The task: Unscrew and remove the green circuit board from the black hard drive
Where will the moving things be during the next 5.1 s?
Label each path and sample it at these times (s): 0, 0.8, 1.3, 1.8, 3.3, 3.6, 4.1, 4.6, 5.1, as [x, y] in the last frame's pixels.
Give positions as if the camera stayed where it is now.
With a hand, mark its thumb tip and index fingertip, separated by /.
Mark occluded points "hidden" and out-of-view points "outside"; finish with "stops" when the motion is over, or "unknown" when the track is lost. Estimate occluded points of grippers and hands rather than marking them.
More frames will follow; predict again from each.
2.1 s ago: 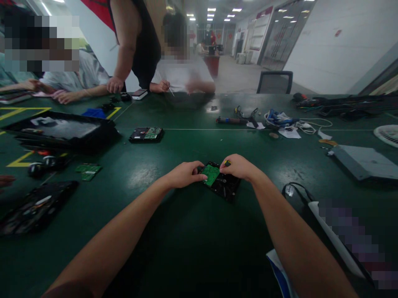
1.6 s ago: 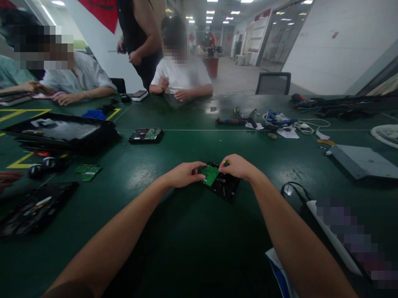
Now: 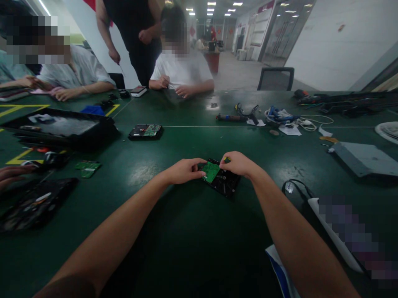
yellow and black screwdriver: [228, 160] [242, 142] [242, 143] [237, 148] [234, 146] stops
left hand: [206, 175]/[208, 163] [206, 184]/[210, 161] [212, 186]/[213, 172] [220, 180]/[216, 162] stops
right hand: [221, 166]/[222, 166] [237, 137]/[240, 135] [236, 141]/[237, 138] [234, 148]/[231, 143] [230, 148]/[228, 141] [231, 148]/[228, 141] [230, 147]/[228, 141] [227, 147]/[223, 138] [226, 147]/[223, 137]

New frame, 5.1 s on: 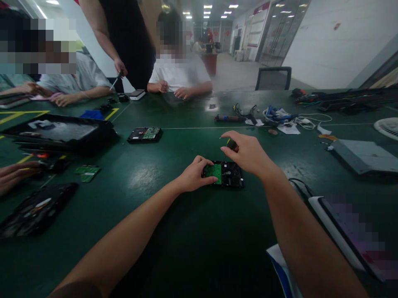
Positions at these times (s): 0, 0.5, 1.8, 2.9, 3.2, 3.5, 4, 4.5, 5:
right hand: [224, 147]/[221, 138] [223, 147]/[222, 139] [222, 140]/[223, 146] [228, 135]/[220, 141] [228, 137]/[222, 141] [225, 139]/[220, 146] [222, 142]/[226, 142] [228, 137]/[224, 143] [226, 138]/[225, 142]

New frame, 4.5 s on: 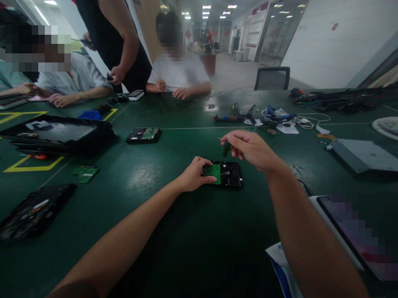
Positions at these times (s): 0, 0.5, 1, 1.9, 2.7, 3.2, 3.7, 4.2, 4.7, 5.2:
left hand: [216, 180]/[214, 164] [216, 179]/[214, 164] [216, 180]/[215, 163] [217, 181]/[215, 162] [217, 179]/[216, 164] [218, 181]/[217, 165] [219, 183]/[218, 163] [218, 191]/[218, 166] [218, 188]/[218, 166] [217, 186]/[216, 164]

